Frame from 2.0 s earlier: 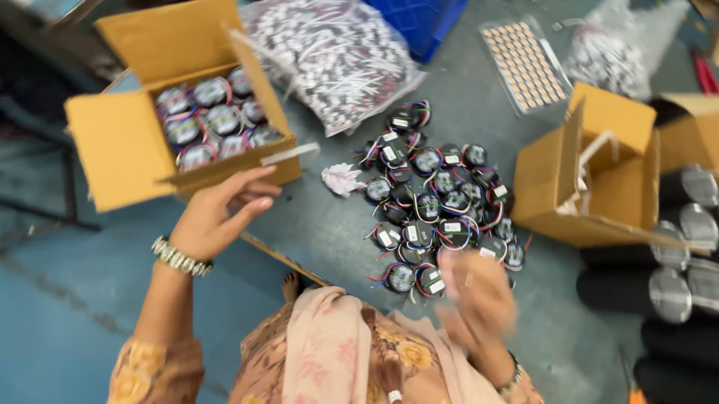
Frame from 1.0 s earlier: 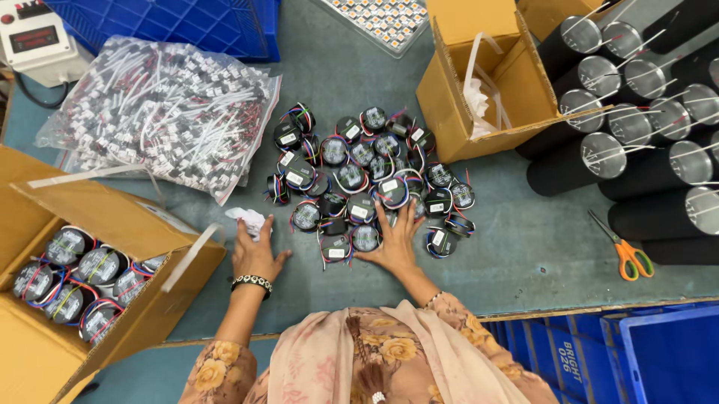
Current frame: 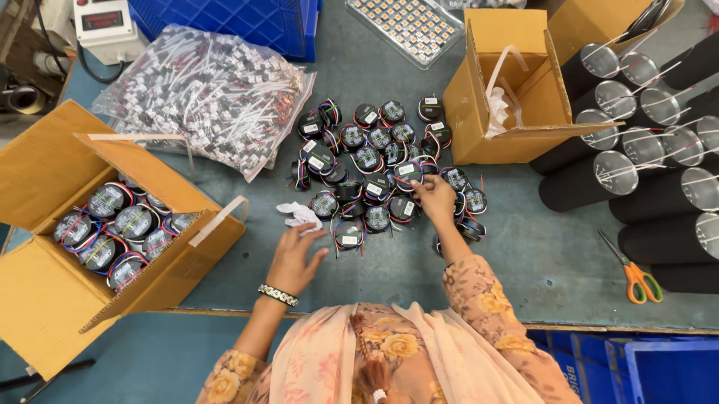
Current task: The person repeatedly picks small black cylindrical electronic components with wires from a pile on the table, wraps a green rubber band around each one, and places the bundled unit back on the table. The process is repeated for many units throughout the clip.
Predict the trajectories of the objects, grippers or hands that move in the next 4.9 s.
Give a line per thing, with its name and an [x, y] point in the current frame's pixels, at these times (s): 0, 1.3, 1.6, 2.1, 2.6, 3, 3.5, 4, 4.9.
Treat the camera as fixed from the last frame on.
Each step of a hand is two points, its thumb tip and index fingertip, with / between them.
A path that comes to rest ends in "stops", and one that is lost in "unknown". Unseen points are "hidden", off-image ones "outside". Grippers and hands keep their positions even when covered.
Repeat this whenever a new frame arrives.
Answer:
black round wired component: [407, 175] [365, 261] [371, 277] [387, 304] [396, 246] [396, 246] [385, 265] [396, 252] [406, 248]
black round wired component: [349, 233] [349, 233] [349, 233] [349, 233] [349, 233] [349, 233] [349, 233] [348, 237] [379, 276]
left hand: [324, 252]/[321, 232] [361, 264]/[367, 242] [358, 268]/[367, 256] [369, 310]/[368, 303] [364, 260]/[360, 259] [360, 244]/[362, 239] [305, 206]/[303, 200] [340, 240]/[339, 237] [336, 238]/[333, 236]
right hand: [415, 182]/[422, 180] [381, 256]/[387, 252] [379, 265]/[383, 258] [395, 293]/[397, 285] [427, 247]/[430, 241] [464, 237]/[480, 225] [376, 271]/[380, 253] [401, 250]/[406, 246] [382, 274]/[378, 262]

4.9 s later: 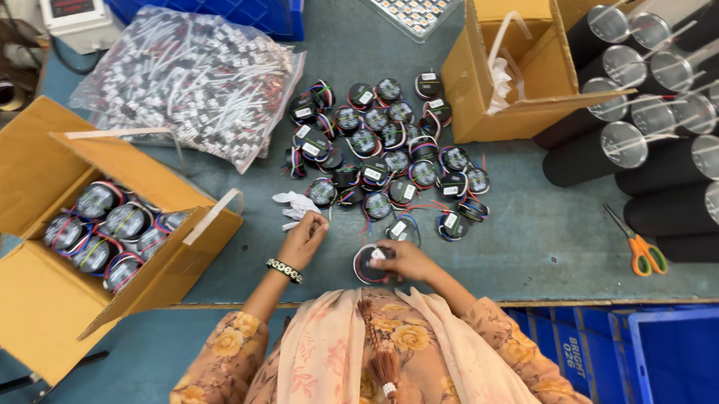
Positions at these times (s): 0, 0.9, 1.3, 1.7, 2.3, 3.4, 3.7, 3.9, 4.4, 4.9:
black round wired component: [452, 226] [431, 226] [417, 222] [429, 224] [433, 236] stops
black round wired component: [473, 209] [473, 209] [473, 209] [473, 209] [464, 205] [439, 224] [472, 224] [480, 214] stops
black round wired component: [422, 173] [422, 173] [422, 173] [422, 173] [422, 173] [422, 173] [422, 173] [422, 173] [425, 177] [438, 199]
left hand: [326, 227]/[323, 225] [409, 227]/[412, 219] [409, 223]/[407, 217] [420, 241]/[415, 238] [405, 230]/[409, 226] [385, 208]/[376, 210] [370, 222]/[359, 225] [370, 224]/[363, 223] [368, 220]/[371, 216] [432, 200]/[427, 196]
right hand: [376, 260]/[372, 247] [441, 241]/[448, 210] [431, 241]/[427, 205] [427, 239]/[435, 207] [460, 211]/[472, 193] [435, 238]/[447, 221] [469, 226]/[479, 214] [470, 205]/[484, 185] [417, 194]/[422, 164] [451, 208]/[441, 182]

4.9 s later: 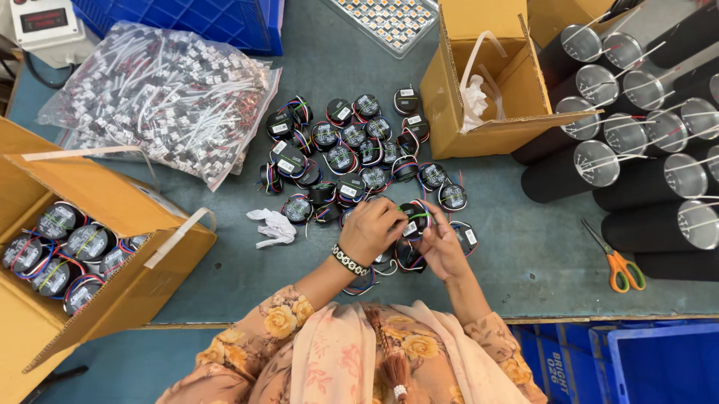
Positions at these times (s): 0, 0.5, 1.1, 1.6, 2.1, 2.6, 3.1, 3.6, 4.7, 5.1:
black round wired component: [412, 220] [409, 227] [428, 235] [428, 235] hidden hidden hidden hidden hidden hidden
black round wired component: [452, 196] [452, 196] [446, 195] [438, 213] [424, 224] [407, 247] [408, 254] [408, 254] hidden hidden
black round wired component: [379, 208] [379, 208] [379, 208] [379, 208] [379, 208] [379, 208] [379, 208] [376, 205] [368, 226] [365, 235]
left hand: [405, 222]/[400, 217] [397, 242]/[390, 238] [392, 233]/[398, 232] [393, 231]/[398, 229] [404, 224]/[413, 219] [392, 239]/[398, 236] [382, 252]/[382, 251] [354, 253]/[351, 251] [353, 220]/[343, 213] [339, 218]/[331, 216]
right hand: [425, 230]/[418, 202] [399, 233]/[418, 215] [441, 210]/[449, 182] [431, 208]/[439, 199] [447, 211]/[427, 202] [432, 235]/[407, 226] [422, 239]/[408, 235] [378, 215]/[383, 192] [361, 239]/[375, 206] [368, 250]/[366, 219]

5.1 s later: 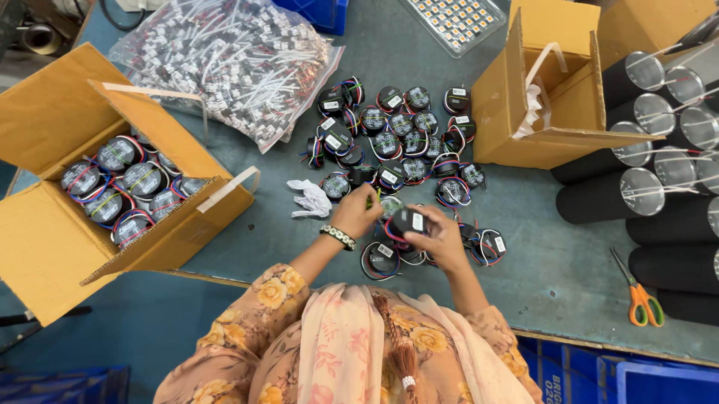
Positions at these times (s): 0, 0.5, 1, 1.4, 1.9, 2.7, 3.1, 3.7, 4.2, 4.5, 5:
crumpled white cloth: [310, 199] [310, 199] [310, 199] [310, 199] [310, 199] [310, 199] [310, 199] [341, 264] [304, 257] stops
black round wired component: [409, 223] [430, 202] hidden hidden hidden hidden hidden hidden hidden hidden hidden
black round wired component: [390, 208] [390, 208] [386, 214] [390, 218] [389, 243] [413, 223] [399, 205] [399, 205] [399, 205] [399, 205] hidden
black round wired component: [336, 185] [336, 185] [336, 185] [336, 185] [336, 185] [336, 185] [340, 186] [366, 225] [355, 241] [348, 250] [358, 247]
left hand: [380, 205]/[371, 201] [332, 210]/[324, 203] [328, 215]/[333, 210] [360, 223]/[360, 215] [367, 229]/[361, 225] [330, 182]/[331, 180] [338, 178]/[334, 179] [360, 217]/[354, 211] [360, 237]/[356, 235] [337, 202]/[341, 201] [323, 144]/[305, 137]
right hand: [408, 240]/[409, 210] [422, 217]/[439, 191] [383, 230]/[390, 200] [411, 222]/[394, 212] [408, 241]/[389, 234] [403, 228]/[411, 209] [380, 250]/[381, 232] [364, 233]/[368, 203] [370, 233]/[385, 232] [353, 235]/[350, 222] [342, 179]/[342, 170]

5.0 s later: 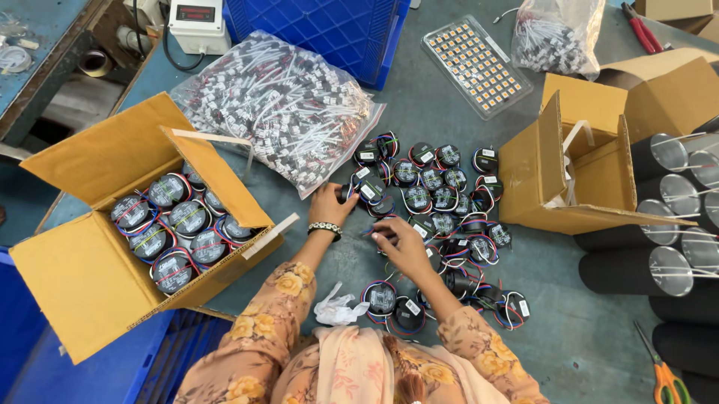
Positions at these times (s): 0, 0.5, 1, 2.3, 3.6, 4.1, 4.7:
black round wired component: [344, 194] [374, 242] [372, 275] [350, 305] stops
black round wired component: hidden hidden [388, 231] [386, 238] [341, 233] stops
black round wired component: hidden hidden hidden hidden [425, 266] [406, 260] [399, 259]
left hand: [355, 197]/[338, 188] [356, 236]/[351, 230] [361, 274]/[352, 270] [380, 234]/[379, 229] [371, 257]/[372, 257] [404, 267]/[394, 255] [391, 258]/[384, 250]
right hand: [377, 237]/[377, 227] [382, 240]/[377, 228] [372, 279]/[374, 261] [394, 247]/[394, 235] [414, 278]/[422, 261] [416, 271]/[417, 260] [396, 283]/[412, 249]

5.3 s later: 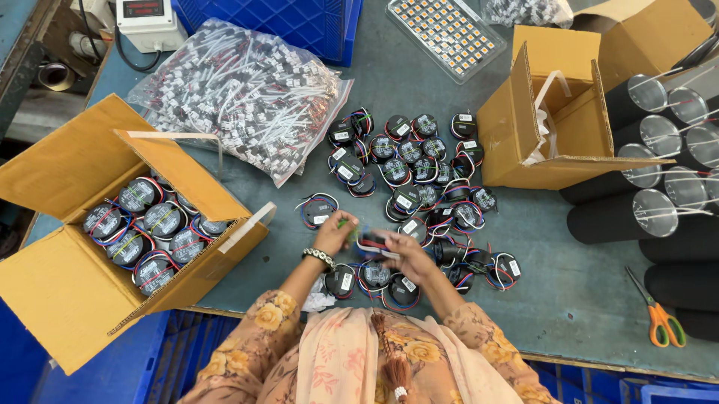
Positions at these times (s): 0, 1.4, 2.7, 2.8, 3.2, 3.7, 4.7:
black round wired component: [372, 244] [348, 236] [348, 236] [348, 236] [348, 236] [348, 236] hidden
black round wired component: hidden hidden [425, 213] [435, 210] [398, 228] [380, 219] hidden
black round wired component: [361, 183] [361, 183] [361, 183] [361, 183] [360, 181] [360, 185] [359, 222]
left hand: [356, 221]/[355, 223] [364, 247]/[364, 252] [370, 189]/[366, 184] [369, 209]/[366, 207] [353, 175]/[347, 173] [364, 189]/[355, 173] [369, 228]/[364, 215]
right hand: [385, 242]/[372, 233] [370, 265]/[391, 237] [447, 217]/[420, 201] [458, 215]/[433, 198] [388, 240]/[392, 211] [384, 199]/[386, 190] [378, 216]/[376, 218]

